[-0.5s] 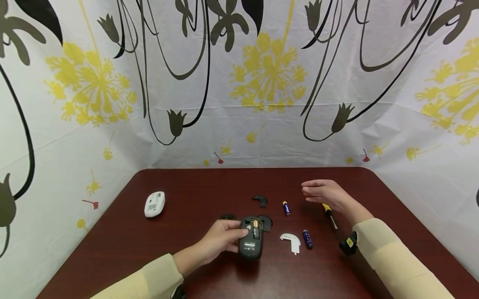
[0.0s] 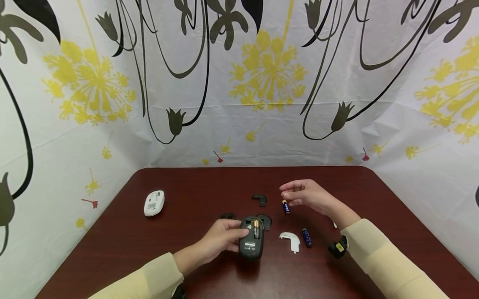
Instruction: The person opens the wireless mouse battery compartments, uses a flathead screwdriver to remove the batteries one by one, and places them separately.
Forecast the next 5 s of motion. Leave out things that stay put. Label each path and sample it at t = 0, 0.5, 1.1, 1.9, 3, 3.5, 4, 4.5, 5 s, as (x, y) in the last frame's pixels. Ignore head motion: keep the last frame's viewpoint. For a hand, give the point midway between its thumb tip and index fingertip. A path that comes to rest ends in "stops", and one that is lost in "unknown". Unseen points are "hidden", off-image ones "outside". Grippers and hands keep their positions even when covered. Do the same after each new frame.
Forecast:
black and copper battery: (257, 229) (257, 230) (258, 232) (258, 235) (259, 228) (269, 208) (287, 194) (299, 194) (301, 198)
right hand: (286, 193) (270, 213) (264, 224) (263, 229) (264, 222) (274, 202) (288, 186) (302, 187) (304, 193)

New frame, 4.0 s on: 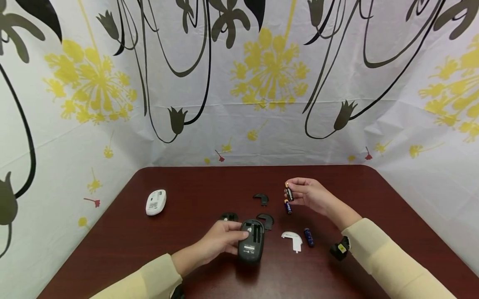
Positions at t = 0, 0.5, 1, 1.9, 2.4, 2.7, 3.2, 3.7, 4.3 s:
dark gray wireless mouse: (251, 241) (250, 240) (249, 239) (242, 229) (228, 209) (214, 201) (203, 202) (201, 205) (200, 206)
black and copper battery: (289, 194) (301, 193) (303, 198) (301, 206) stops
right hand: (290, 185) (304, 186) (306, 193) (305, 202) stops

